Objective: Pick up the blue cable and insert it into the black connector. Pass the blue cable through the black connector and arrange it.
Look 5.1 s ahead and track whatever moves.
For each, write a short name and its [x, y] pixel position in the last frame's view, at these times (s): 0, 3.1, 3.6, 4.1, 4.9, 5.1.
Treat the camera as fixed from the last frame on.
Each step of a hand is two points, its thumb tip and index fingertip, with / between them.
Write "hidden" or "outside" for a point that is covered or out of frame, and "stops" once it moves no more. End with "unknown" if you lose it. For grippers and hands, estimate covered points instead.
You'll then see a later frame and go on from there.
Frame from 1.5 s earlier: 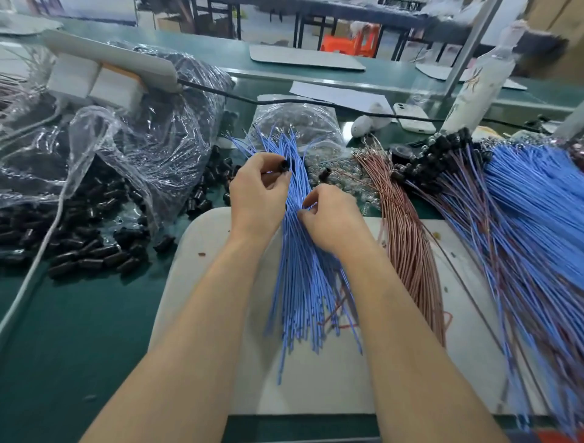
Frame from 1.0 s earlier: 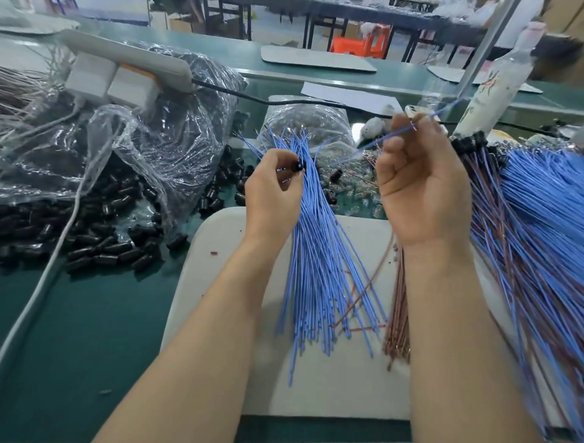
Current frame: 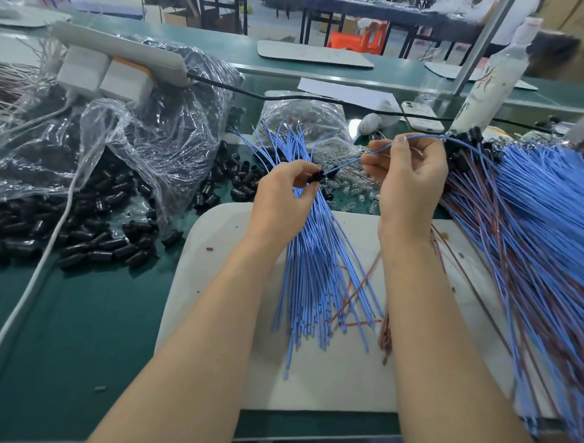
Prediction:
black connector: [316, 176] [279, 150] [281, 151] [282, 153] [320, 154] [312, 147]
blue cable: [420, 137] [309, 309] [315, 308] [311, 302] [288, 299] [286, 298]
brown cable: hidden hidden hidden hidden [375, 157] [326, 207]
left hand: [313, 180]/[318, 169] [287, 157]/[292, 161] unknown
right hand: [402, 140]/[397, 141] [279, 201]/[277, 217] [300, 176]/[293, 188] [293, 180]/[289, 196] [367, 146]/[369, 142] [314, 173]/[322, 177]

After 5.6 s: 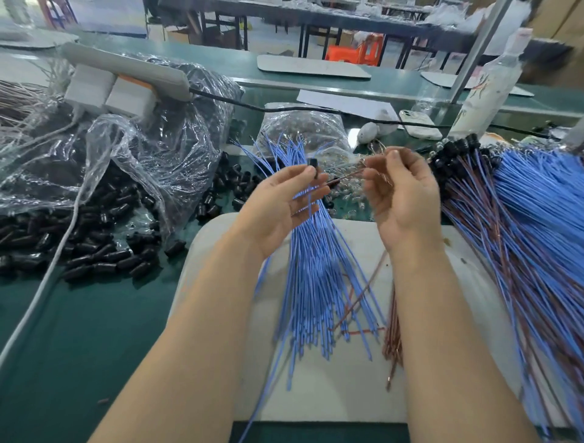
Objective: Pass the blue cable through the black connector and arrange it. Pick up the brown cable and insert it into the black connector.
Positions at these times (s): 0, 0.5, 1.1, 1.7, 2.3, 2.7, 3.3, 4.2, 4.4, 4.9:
black connector: [312, 164] [316, 178] [318, 191] [318, 192] [323, 192] [320, 157] [280, 162] [296, 162] [295, 160] [291, 161]
blue cable: [288, 315] [282, 315] [268, 291] [268, 291] [270, 291] [278, 303] [267, 270] [276, 314] [276, 314] [269, 296]
brown cable: [381, 163] [405, 159] [418, 152] [417, 154] [396, 171] [317, 203] [262, 300] [283, 305] stops
left hand: [313, 172]/[319, 172] [316, 185]/[317, 181] [319, 193]/[323, 188] [319, 194]/[324, 190] [327, 194]/[331, 189] [319, 167]/[323, 162] [285, 173]/[298, 173] [299, 169]/[301, 170] [297, 168]/[299, 168] [292, 167]/[295, 167]
right hand: [387, 153]/[387, 150] [338, 170]/[335, 174] [392, 152]/[384, 157] [395, 155]/[385, 157] [331, 176]/[324, 182] [321, 159]/[301, 166] [271, 182]/[272, 188] [294, 203]/[293, 213] [292, 206]/[290, 216] [287, 212]/[283, 222]

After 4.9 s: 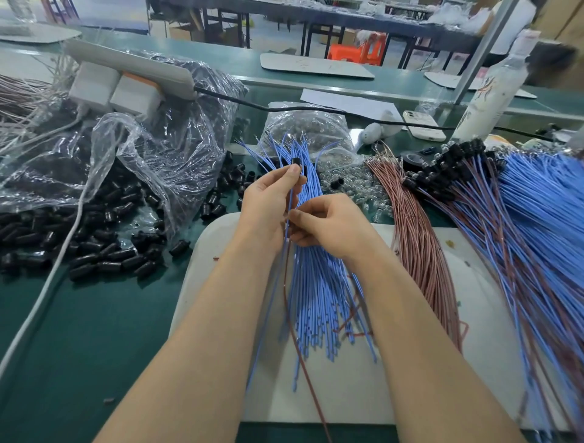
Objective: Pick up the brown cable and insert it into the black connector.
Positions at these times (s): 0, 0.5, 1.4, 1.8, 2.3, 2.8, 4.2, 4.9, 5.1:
black connector: [296, 162] [313, 172] [301, 164] [304, 171] [316, 176] [314, 180] [313, 185] [324, 192] [329, 189]
blue cable: [272, 297] [284, 306] [267, 286] [266, 296] [263, 301] hidden hidden [262, 293] [263, 291]
brown cable: [286, 301] [303, 315] [292, 304] [296, 306] [293, 313] [292, 322] [288, 324] stops
small clear bulb: hidden hidden hidden [355, 213] [333, 166] [321, 177] [321, 183] [330, 191] [336, 187]
left hand: [297, 168]/[300, 168] [314, 180]/[315, 182] [300, 172]/[307, 157] [304, 179]/[311, 165] [312, 183]/[322, 170] [317, 195]/[315, 179] [303, 184]/[306, 185] [325, 193]/[327, 189] [325, 192]/[327, 189]
right hand: [291, 213]/[287, 223] [309, 189]/[303, 198] [385, 186]/[373, 187] [352, 212]/[349, 213] [338, 170]/[334, 161] [322, 178]/[326, 173] [328, 178]/[321, 173] [335, 188]/[330, 179] [338, 181]/[334, 178]

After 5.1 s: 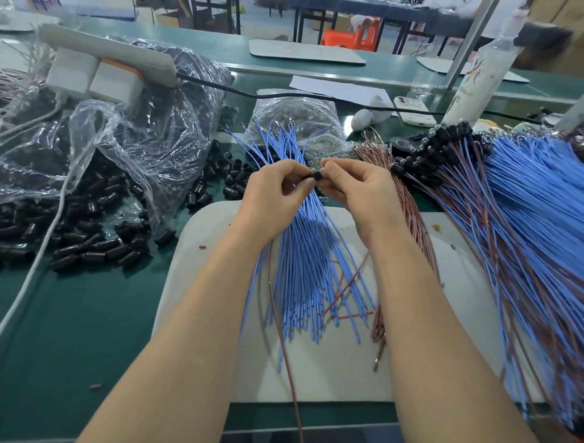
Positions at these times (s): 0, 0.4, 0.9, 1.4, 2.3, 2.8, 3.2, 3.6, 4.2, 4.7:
black connector: [316, 175] [314, 146] outside hidden hidden hidden hidden hidden hidden hidden
blue cable: [252, 279] [260, 272] [552, 119] [499, 196] hidden hidden hidden hidden hidden hidden
brown cable: [275, 311] [277, 291] [548, 111] [495, 195] hidden hidden hidden hidden hidden hidden
small clear bulb: [323, 173] [321, 141] outside hidden hidden hidden hidden hidden hidden hidden
black connector: hidden hidden hidden hidden hidden hidden hidden hidden [292, 160] [281, 154]
left hand: [312, 179]/[314, 176] [314, 153]/[317, 149] outside/[485, 10] [482, 169]/[483, 174] [191, 95]/[194, 89] [200, 103]/[204, 98] [211, 107]/[214, 101] [207, 109]/[212, 103] [288, 145]/[293, 149] [286, 155]/[285, 155]
right hand: [325, 167]/[320, 164] [322, 145]/[308, 141] [562, 133]/[554, 142] [502, 197]/[512, 185] [260, 166]/[249, 156] [236, 160]/[236, 160] [239, 168]/[240, 167] [236, 169]/[236, 166] [291, 178]/[304, 159] [295, 194]/[303, 200]

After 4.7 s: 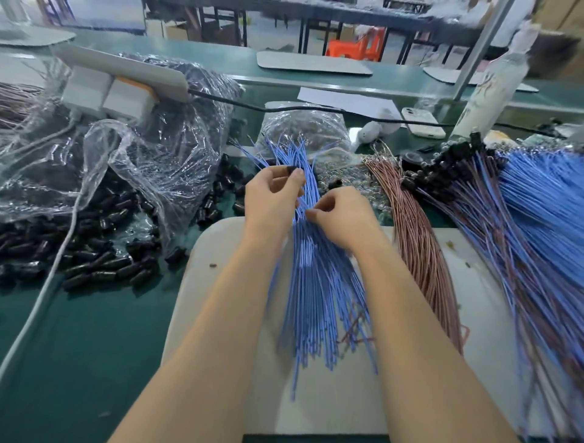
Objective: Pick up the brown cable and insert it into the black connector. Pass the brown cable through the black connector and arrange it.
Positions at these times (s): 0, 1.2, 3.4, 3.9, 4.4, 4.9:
black connector: [292, 171] [314, 187] [298, 157] stops
blue cable: hidden [431, 147] [287, 305] stops
left hand: [297, 172]/[296, 172] [311, 191]/[321, 178] [298, 160]/[303, 161] stops
right hand: [305, 209]/[313, 216] [429, 145]/[427, 140] [295, 180]/[295, 188] [289, 195]/[289, 200] [293, 194]/[287, 200] [293, 201]/[289, 206]

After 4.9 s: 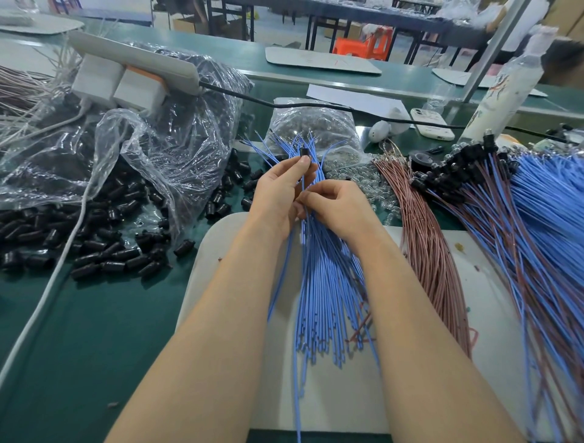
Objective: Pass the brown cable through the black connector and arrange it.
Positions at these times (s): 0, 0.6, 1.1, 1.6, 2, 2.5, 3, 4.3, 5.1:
black connector: [305, 153] [303, 151] [314, 156] [303, 154] [302, 153] [303, 154] [312, 156] [314, 146] [325, 173]
brown cable: hidden hidden hidden hidden hidden [404, 209] [387, 231] [317, 225] [431, 149]
left hand: [305, 156]/[309, 156] [305, 156]/[311, 158] [312, 161]/[314, 163] [304, 160]/[309, 162] [305, 159]/[309, 161] [306, 162]/[309, 161] [315, 162]/[317, 156] [316, 154]/[327, 151] [325, 175]/[328, 171]
right hand: [302, 198]/[297, 203] [302, 200]/[297, 209] [311, 178]/[303, 184] [301, 188]/[292, 197] [325, 181]/[317, 188] [400, 207]/[404, 196] [376, 184]/[367, 182] [313, 200]/[307, 209] [417, 153]/[414, 152]

